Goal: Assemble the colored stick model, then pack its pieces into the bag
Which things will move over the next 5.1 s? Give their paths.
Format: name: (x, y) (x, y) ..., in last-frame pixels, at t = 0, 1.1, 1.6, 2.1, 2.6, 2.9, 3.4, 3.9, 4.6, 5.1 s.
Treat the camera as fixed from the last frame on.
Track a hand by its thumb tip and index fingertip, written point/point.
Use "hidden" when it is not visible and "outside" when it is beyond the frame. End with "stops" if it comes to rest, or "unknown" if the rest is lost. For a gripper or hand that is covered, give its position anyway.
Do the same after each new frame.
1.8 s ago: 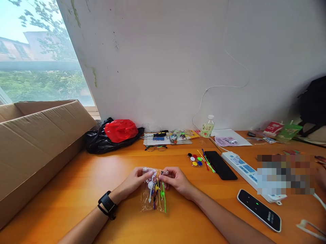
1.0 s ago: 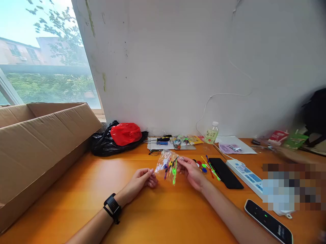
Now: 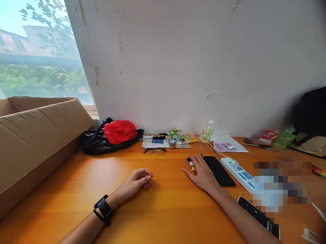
blue plastic disc: hidden (151, 188) (150, 189) (151, 187) (151, 179) (150, 176) (147, 176) (147, 176) (155, 177) (164, 184)
yellow plastic disc: (194, 168) hidden (144, 194) (144, 191) (149, 183) (146, 180) (145, 180) (145, 180) hidden hidden
green plastic disc: hidden (150, 183) (150, 183) (151, 179) (151, 174) (151, 172) stops
white plastic disc: (192, 163) hidden hidden hidden hidden hidden hidden hidden hidden (139, 179)
blue plastic stick: hidden hidden hidden (190, 164) (174, 169) (177, 169) (178, 167) (185, 168) (186, 169) (189, 172)
yellow plastic stick: (202, 161) (202, 161) (199, 158) (186, 164) (172, 171) (176, 175) (176, 174) (178, 171) stops
green plastic stick: (209, 171) (209, 171) hidden hidden hidden (183, 182) (189, 183) (190, 185) (190, 185) (187, 178)
red plastic stick: (206, 171) (206, 171) hidden hidden hidden (181, 181) (184, 178) (186, 171) stops
white plastic stick: hidden hidden hidden (205, 187) hidden hidden hidden (189, 185) stops
black plastic stick: (206, 164) (206, 164) hidden hidden hidden (188, 183) hidden hidden (196, 183) (196, 183)
left hand: (155, 176)/(151, 183) (157, 190)/(158, 178) (156, 196)/(158, 185) (155, 190)/(159, 182) (156, 180)/(161, 171) (153, 177)/(157, 173) (150, 176)/(154, 174) (152, 175)/(151, 172) (155, 178)/(158, 177) (162, 186)/(169, 186)
right hand: (186, 169)/(189, 158) (176, 175)/(176, 162) (190, 164)/(196, 157) (179, 177)/(184, 165) (170, 189)/(169, 172) (177, 182)/(174, 171) (179, 179)/(176, 169) (187, 171)/(183, 166) (189, 170)/(185, 172) (194, 167)/(190, 169)

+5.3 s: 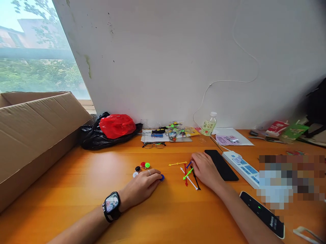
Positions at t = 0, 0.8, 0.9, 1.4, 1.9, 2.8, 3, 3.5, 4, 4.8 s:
blue plastic stick: (189, 165) (167, 176) (167, 178) (165, 173) (168, 177) (168, 176) (168, 177) (168, 177) (168, 178) hidden
green plastic stick: (188, 174) (192, 168) stops
left hand: (159, 179)/(166, 180) (163, 183)/(165, 174) (161, 179)/(160, 181) (157, 174)/(156, 180) (160, 179)/(168, 179) (160, 180)/(168, 179) (160, 181)/(170, 179) (163, 183)/(168, 185) (163, 185)/(166, 186) (168, 185)/(165, 186)
right hand: (195, 161)/(192, 164) (174, 175)/(170, 176) (172, 177)/(167, 176) (174, 174)/(170, 178) (174, 178)/(172, 182) (174, 176)/(172, 181) (173, 177)/(171, 181) (173, 178)/(171, 181) (172, 179)/(169, 181) (171, 181)/(168, 178)

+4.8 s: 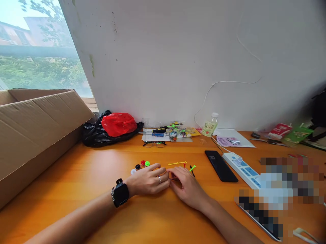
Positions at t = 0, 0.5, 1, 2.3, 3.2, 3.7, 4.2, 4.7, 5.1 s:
blue plastic disc: hidden hidden hidden (170, 168) (164, 164) (165, 164) (165, 164) (166, 165) (166, 166)
blue plastic stick: hidden hidden (167, 175) (170, 165) (165, 164) (166, 164) (165, 164) (166, 165) (167, 166)
left hand: (167, 184)/(164, 185) (168, 185)/(170, 184) (167, 182)/(176, 179) (171, 174)/(168, 166) (165, 168)/(164, 166) (166, 167)/(164, 165) (166, 164)/(166, 162) stops
right hand: (170, 180)/(167, 177) (171, 178)/(169, 179) (171, 178)/(166, 170) (169, 173)/(169, 171) (190, 155)/(195, 179) (192, 154)/(195, 175) (191, 155)/(194, 174) (182, 162)/(173, 173) (182, 162)/(178, 167)

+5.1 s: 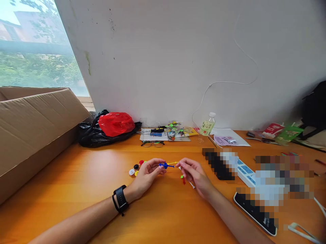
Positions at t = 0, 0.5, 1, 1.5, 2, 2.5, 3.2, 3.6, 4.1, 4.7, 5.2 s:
blue plastic disc: (165, 165) (165, 166) (165, 165) (165, 166) (164, 165) (167, 170) (167, 173) (163, 175) (161, 174) (159, 172) (166, 172)
blue plastic stick: (166, 165) (165, 166) (165, 165) (165, 168) (165, 165) (167, 171) (168, 171) (163, 178) (160, 176) (159, 174) (165, 172)
left hand: (166, 165)/(166, 163) (166, 166)/(166, 165) (166, 165)/(166, 164) (166, 166)/(167, 165) (166, 165)/(167, 164) (168, 171)/(171, 168) (172, 175)/(170, 174) (168, 175)/(165, 182) (166, 188)/(174, 190) (156, 170)/(159, 169) (159, 176)/(160, 179)
right hand: (180, 161)/(177, 166) (192, 153)/(198, 179) (194, 151)/(198, 177) (182, 160)/(171, 172) (180, 162)/(168, 170) (168, 172)/(168, 172) (169, 174)/(169, 175) (174, 169)/(174, 173) (178, 169)/(172, 163) (181, 168)/(176, 168) (180, 168)/(174, 165)

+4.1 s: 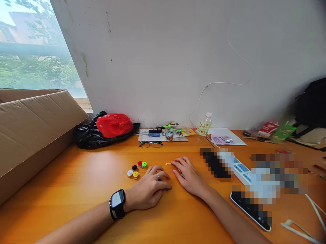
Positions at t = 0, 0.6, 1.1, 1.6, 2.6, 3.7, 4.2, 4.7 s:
blue plastic disc: (159, 174) (157, 173) (164, 173) (171, 170) stops
yellow plastic disc: (135, 174) hidden hidden (136, 174) hidden (164, 182) (163, 178) (162, 176)
blue plastic stick: (158, 177) (159, 174) (164, 173) (171, 169) stops
yellow plastic stick: (169, 163) (174, 164) (174, 162) (175, 163) (174, 161) (174, 163) (176, 157) (173, 159)
left hand: (164, 189)/(172, 190) (154, 171)/(158, 170) (157, 177)/(158, 179) (135, 177)/(139, 176) (161, 184)/(166, 181) (165, 186)/(168, 187) (168, 184)/(167, 180) (168, 181)/(168, 175)
right hand: (176, 170)/(170, 164) (179, 169)/(174, 169) (178, 168)/(172, 165) (177, 169)/(172, 166) (179, 167)/(173, 165) (179, 167)/(175, 167) (181, 160)/(180, 163) (180, 162)/(178, 165)

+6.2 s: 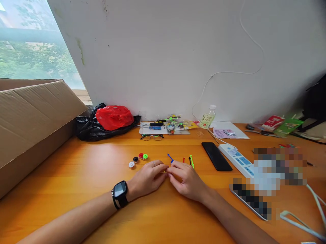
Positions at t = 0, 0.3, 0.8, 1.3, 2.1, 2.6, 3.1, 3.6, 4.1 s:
left hand: (166, 173)/(167, 178) (166, 172)/(165, 179) (163, 171)/(165, 175) (165, 173)/(165, 175) (165, 170)/(166, 172) (165, 170)/(166, 174) (165, 170)/(166, 175) (166, 173)/(168, 170) (166, 171)/(170, 166)
right hand: (172, 174)/(167, 178) (172, 175)/(171, 180) (172, 175)/(171, 181) (171, 173)/(168, 178) (171, 171)/(167, 175) (171, 171)/(167, 175) (170, 172)/(168, 174) (172, 168)/(169, 171) (176, 160)/(171, 163)

